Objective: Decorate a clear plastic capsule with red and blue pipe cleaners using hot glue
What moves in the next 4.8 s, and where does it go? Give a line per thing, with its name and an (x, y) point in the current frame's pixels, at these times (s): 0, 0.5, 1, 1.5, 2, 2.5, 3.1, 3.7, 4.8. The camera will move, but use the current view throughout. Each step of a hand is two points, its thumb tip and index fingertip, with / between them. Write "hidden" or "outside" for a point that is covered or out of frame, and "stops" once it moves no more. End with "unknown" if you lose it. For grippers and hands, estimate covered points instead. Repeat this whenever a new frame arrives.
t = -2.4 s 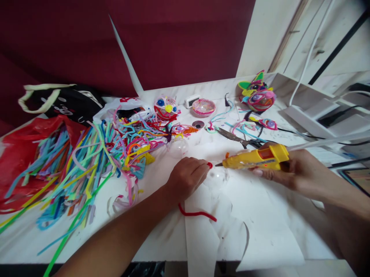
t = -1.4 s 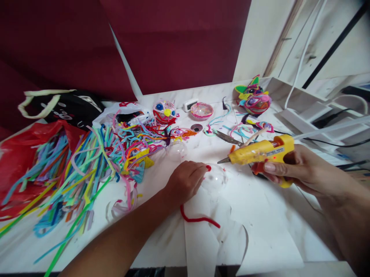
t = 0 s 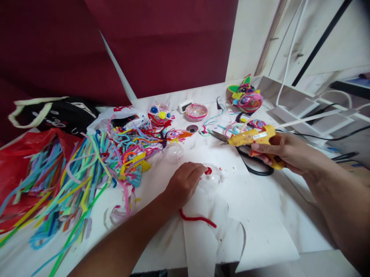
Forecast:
yellow hot glue gun: hidden (255, 139) (249, 144) (250, 147) (254, 147) stops
left hand: (201, 175)/(209, 170) (203, 175)/(211, 171) (204, 176)/(210, 172) (206, 178)/(211, 172) (207, 179)/(211, 173) (206, 179)/(211, 174) (204, 180)/(210, 176) stops

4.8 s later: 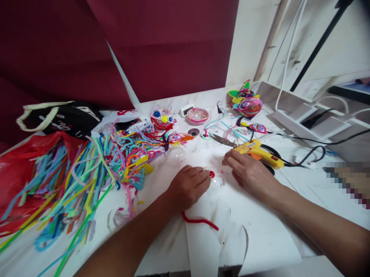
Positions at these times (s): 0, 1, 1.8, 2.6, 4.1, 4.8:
red pipe cleaner: (184, 217) (185, 217) (202, 225) (201, 221) (234, 201) (235, 196)
left hand: (207, 183)/(212, 181) (202, 176)/(207, 174) (201, 179)/(208, 178) (201, 178)/(209, 179) (212, 180)/(210, 180) (213, 181)/(212, 170)
right hand: (230, 167)/(222, 168) (216, 177)/(214, 179) stops

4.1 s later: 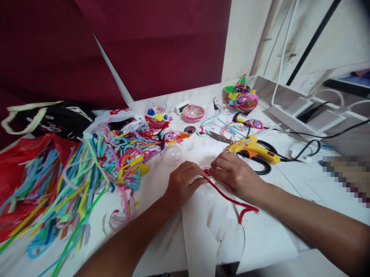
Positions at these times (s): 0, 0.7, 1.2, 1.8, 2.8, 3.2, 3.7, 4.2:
red pipe cleaner: (230, 199) (232, 194) (232, 192) (217, 181) (216, 179) (214, 175) (219, 174) (217, 171)
left hand: (208, 179)/(206, 179) (209, 180)/(208, 169) (210, 180)/(207, 171) (210, 180)/(208, 171) (206, 179)/(212, 176) (204, 184)/(214, 179) stops
right hand: (211, 175)/(209, 178) (211, 175)/(210, 177) (213, 175)/(210, 177) (218, 185)/(210, 179) (217, 180)/(211, 179) (217, 177)/(211, 177) (222, 176)/(219, 177) (220, 169)/(216, 171)

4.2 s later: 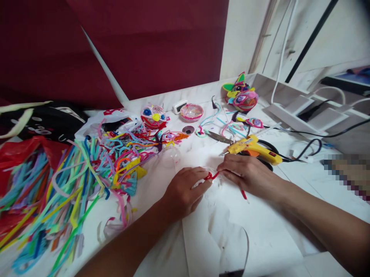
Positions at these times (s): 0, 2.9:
yellow hot glue gun: (252, 146) (245, 155)
red pipe cleaner: (219, 174) (226, 169)
right hand: (222, 173)/(217, 174) (247, 169)/(244, 163)

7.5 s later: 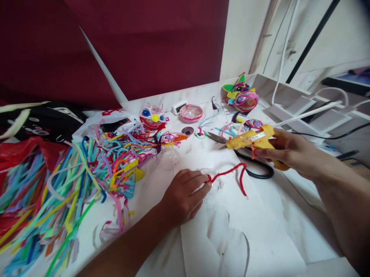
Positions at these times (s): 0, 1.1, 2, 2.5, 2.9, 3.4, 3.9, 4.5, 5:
yellow hot glue gun: (254, 139) (248, 148) stops
red pipe cleaner: (233, 169) (226, 168) (208, 177) (221, 165) (213, 161) (200, 165) (201, 174) (202, 176) (204, 176)
right hand: (253, 151)/(258, 143) (221, 171)/(219, 174) (205, 168)/(210, 170) (224, 170)/(225, 170) (211, 169)/(217, 175) (208, 170)/(211, 177) (208, 176)/(209, 180) (213, 175)/(207, 178) (213, 179)/(210, 182)

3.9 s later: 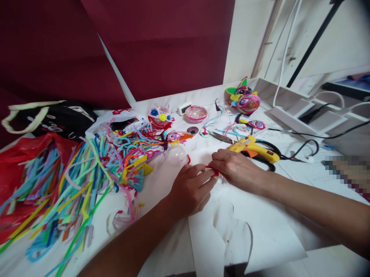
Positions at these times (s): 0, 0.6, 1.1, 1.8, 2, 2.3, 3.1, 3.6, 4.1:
red pipe cleaner: (207, 167) (209, 169) (210, 168) (195, 164) (195, 163) (195, 164) (192, 168) (190, 170) (189, 171)

